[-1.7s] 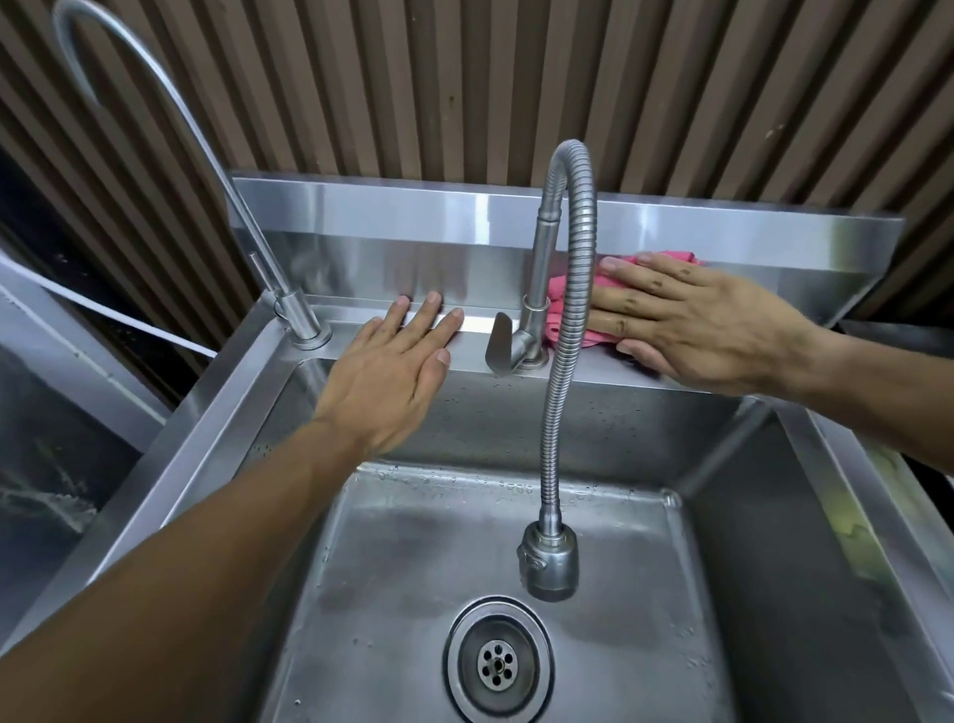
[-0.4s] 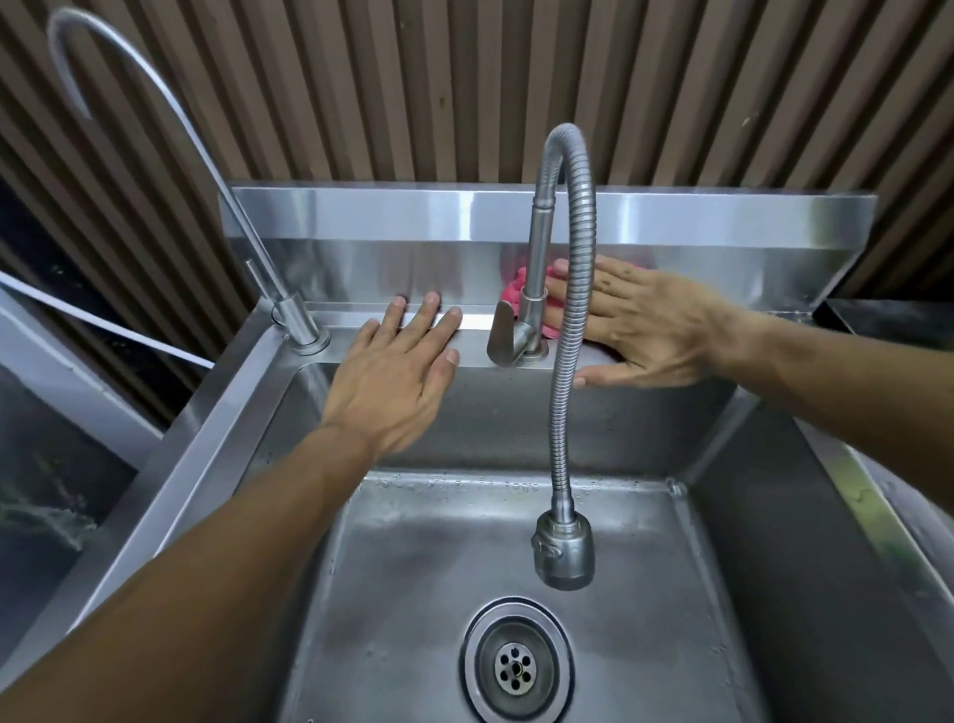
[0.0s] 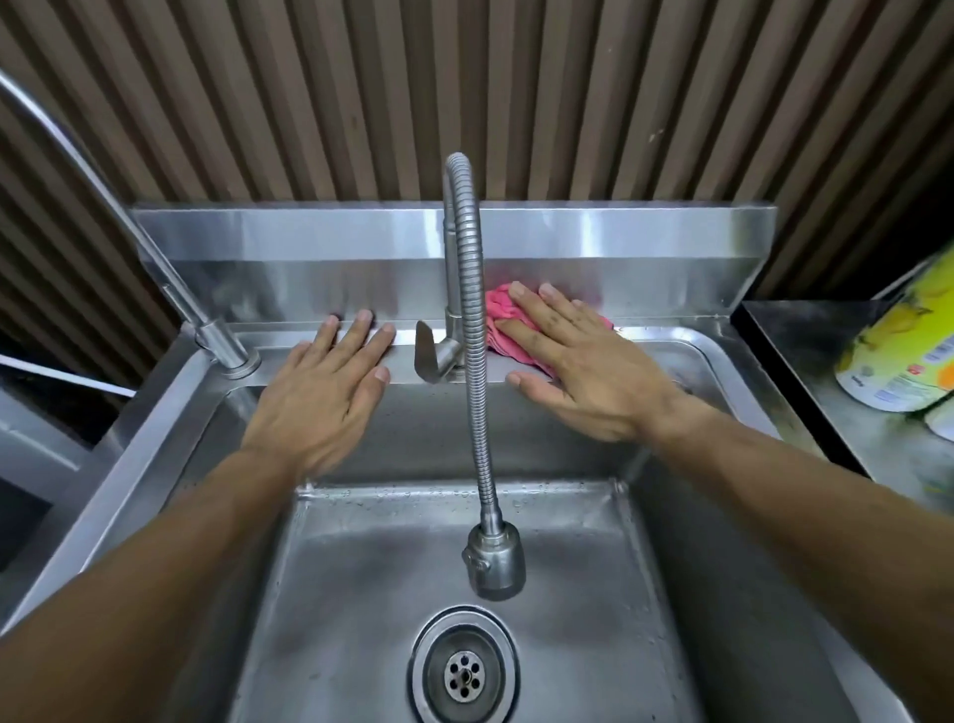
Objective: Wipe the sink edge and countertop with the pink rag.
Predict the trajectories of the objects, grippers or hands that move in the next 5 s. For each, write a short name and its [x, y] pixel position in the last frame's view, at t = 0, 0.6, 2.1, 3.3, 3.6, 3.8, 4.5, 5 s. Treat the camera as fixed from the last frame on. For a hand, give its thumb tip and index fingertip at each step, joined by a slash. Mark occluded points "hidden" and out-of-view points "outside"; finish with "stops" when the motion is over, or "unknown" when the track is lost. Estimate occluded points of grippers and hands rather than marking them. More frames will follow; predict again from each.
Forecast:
pink rag: [522, 323] [553, 316] [632, 324] [647, 319] [611, 221] [734, 222] [666, 315] [715, 303]
left hand: [379, 367]/[385, 321] [416, 380]/[429, 325] [584, 391]/[582, 313] [568, 362]/[553, 320] [566, 364]/[552, 321] stops
right hand: [513, 374]/[501, 312] [522, 361]/[555, 295] [613, 355]/[629, 311] [646, 339]/[649, 305] [604, 278]/[611, 210] [709, 269]/[737, 207] [649, 340]/[706, 304] [685, 329]/[755, 306]

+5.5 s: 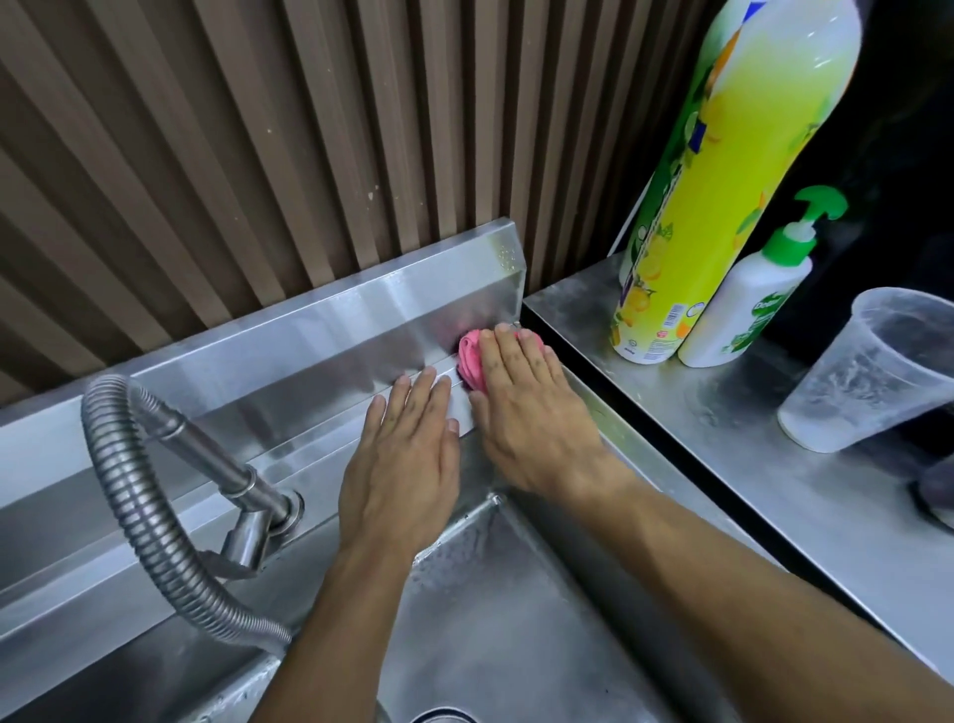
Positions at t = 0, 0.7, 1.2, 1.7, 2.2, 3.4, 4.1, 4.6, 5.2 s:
pink rag: [480, 358] [511, 325] [550, 363] [527, 342] [509, 343] [502, 246] [487, 354] [447, 276] [509, 308]
right hand: [482, 385]/[493, 327] [515, 353]/[541, 303] [506, 398]/[533, 342] [488, 374]/[515, 319] [518, 376]/[506, 337] [505, 269]/[524, 213] [482, 375]/[504, 319] [463, 309]/[476, 246] [521, 324]/[521, 290]

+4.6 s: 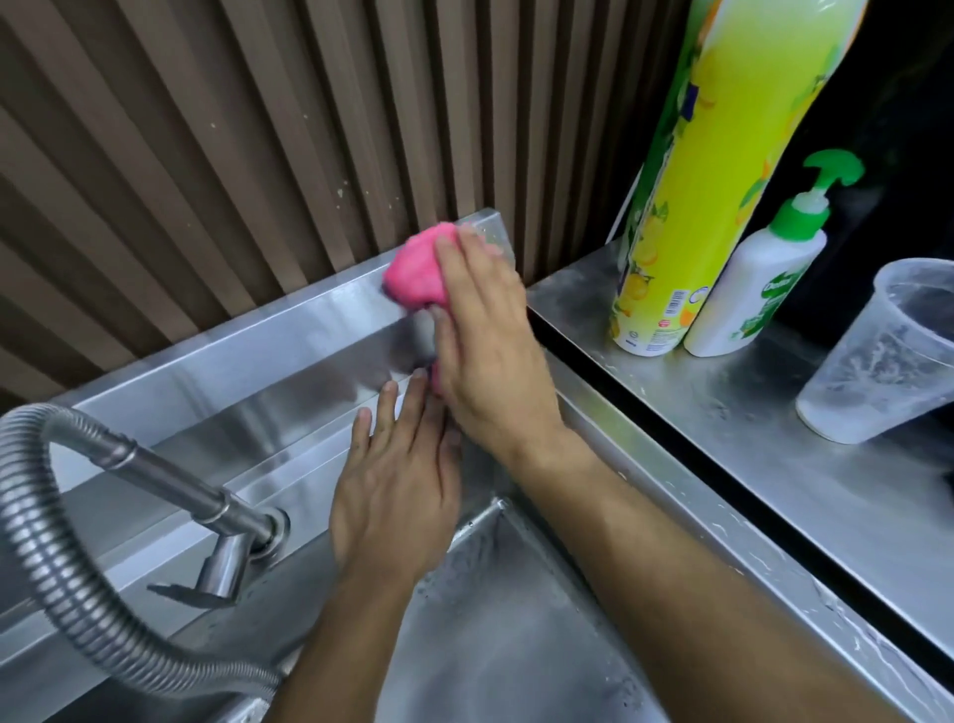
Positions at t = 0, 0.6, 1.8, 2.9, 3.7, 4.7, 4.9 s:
pink rag: [426, 274] [497, 304] [558, 423] [631, 487] outside outside outside
left hand: [444, 436]/[434, 391] [443, 432]/[429, 385] [505, 414]/[509, 363] [566, 437]/[569, 381] [643, 507]/[646, 434] [753, 608]/[747, 511] [852, 672]/[842, 564]
right hand: [446, 308]/[456, 240] [510, 320]/[509, 284] [559, 452]/[554, 393] [636, 535]/[647, 464] outside/[924, 674] outside outside

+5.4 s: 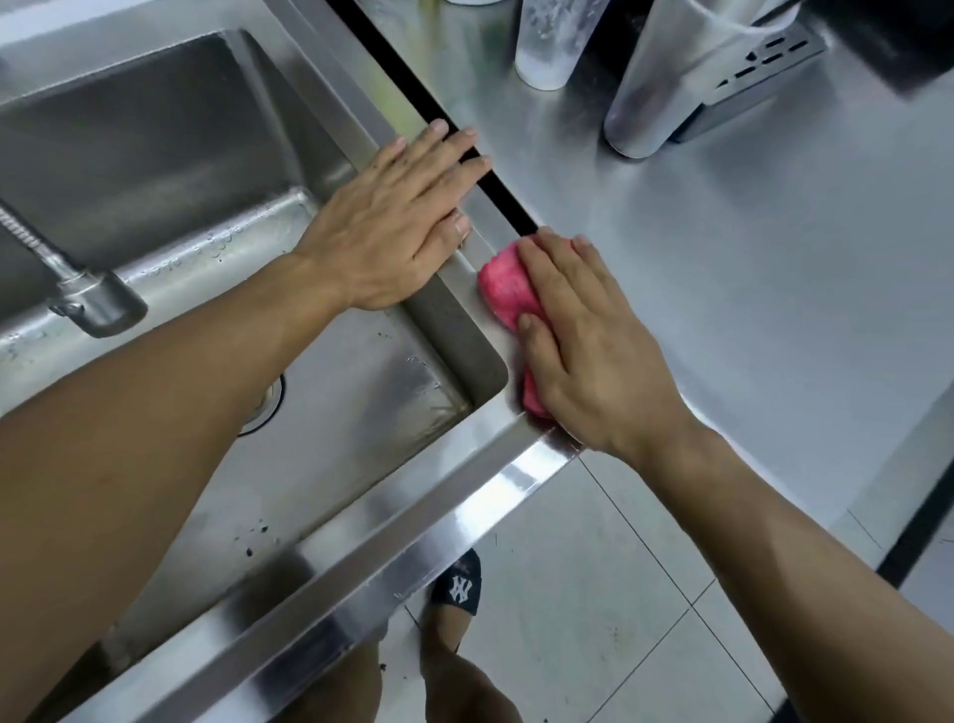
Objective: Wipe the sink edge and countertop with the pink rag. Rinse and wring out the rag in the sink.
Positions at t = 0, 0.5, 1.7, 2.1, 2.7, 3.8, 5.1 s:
pink rag: [516, 301] [553, 353] [476, 276] [214, 240] [126, 331] [169, 382] [195, 379]
left hand: [463, 217]/[482, 156] [483, 226]/[461, 144] [429, 253]/[421, 181] [72, 360]/[113, 341] outside [107, 348]/[121, 331] [156, 345]/[178, 362]
right hand: [537, 311]/[539, 246] [563, 369]/[568, 300] [489, 289]/[473, 237] [218, 238]/[188, 189] [132, 315]/[86, 285] [120, 353]/[129, 357] [178, 342]/[195, 352]

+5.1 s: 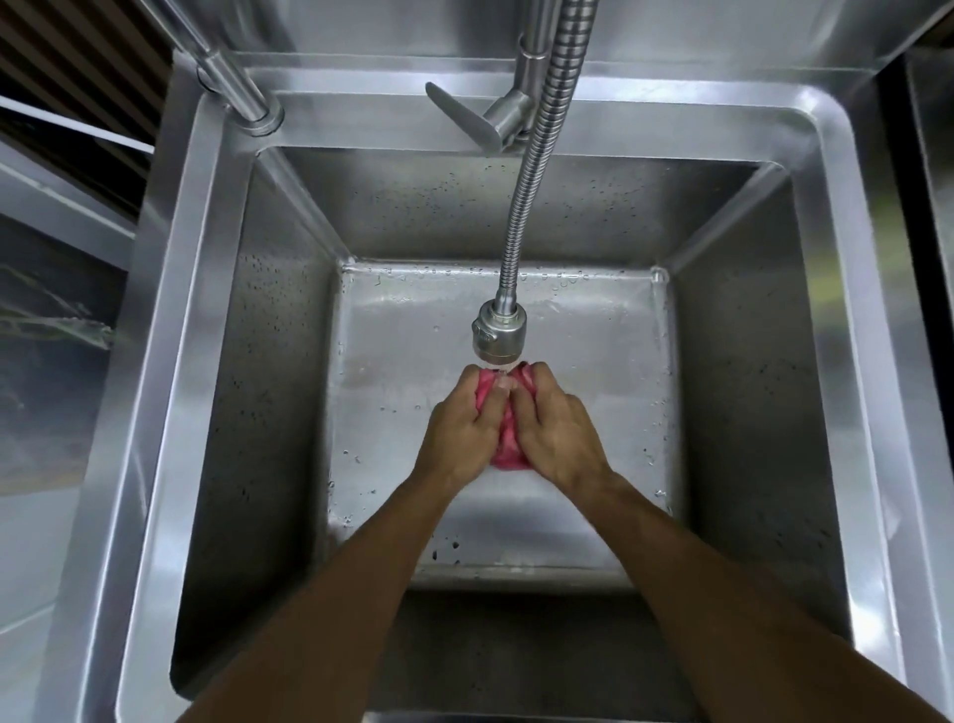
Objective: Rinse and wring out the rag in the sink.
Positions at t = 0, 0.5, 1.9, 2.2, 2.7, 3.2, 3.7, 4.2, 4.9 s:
pink rag: [507, 417] [505, 411] [533, 417] [516, 383] [512, 387] [521, 381] [559, 434] [521, 426] [534, 429]
metal faucet lever handle: [465, 118] [465, 118] [465, 118] [465, 118] [478, 99] [491, 108] stops
left hand: [499, 373]/[500, 391] [486, 367]/[495, 361] [500, 394]/[528, 356] [477, 181]/[483, 187] [509, 130]/[482, 106] [500, 291]/[498, 331] [528, 438]/[520, 422] [494, 447]/[481, 439] [502, 452]/[492, 440]
right hand: [516, 382]/[518, 394] [525, 387]/[512, 370] [540, 471]/[518, 454] [532, 438]/[516, 373] [529, 407]/[524, 391] [532, 405]/[525, 380] [562, 488]/[538, 434] [529, 456]/[528, 439] [532, 465]/[529, 417]

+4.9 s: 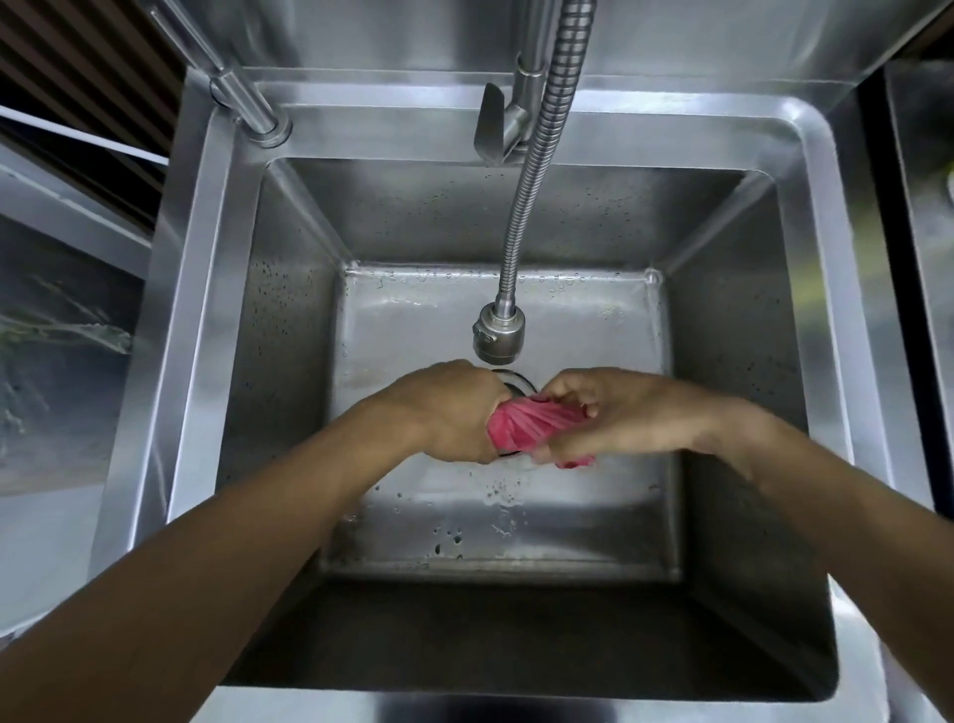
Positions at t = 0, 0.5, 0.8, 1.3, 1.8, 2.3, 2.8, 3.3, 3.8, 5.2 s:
pink rag: [532, 426] [524, 412] [520, 433] [519, 425] [544, 433] [516, 430] [507, 441] [523, 457] [511, 437] [519, 426]
left hand: [502, 449]/[492, 437] [468, 396]/[483, 391] [482, 442]/[480, 438] [491, 468]/[481, 448] [475, 406]/[505, 384] [474, 433]/[469, 431] [483, 486]/[470, 464] [498, 482]/[503, 470] [474, 432]/[473, 428] [501, 457]/[489, 445]
right hand: [531, 459]/[528, 414] [535, 471]/[555, 455] [535, 451]/[515, 432] [529, 429]/[515, 402] [532, 485]/[516, 484] [520, 469]/[538, 464] [519, 449]/[534, 451] [523, 533]/[513, 481] [517, 479]/[535, 469] [541, 427]/[530, 408]

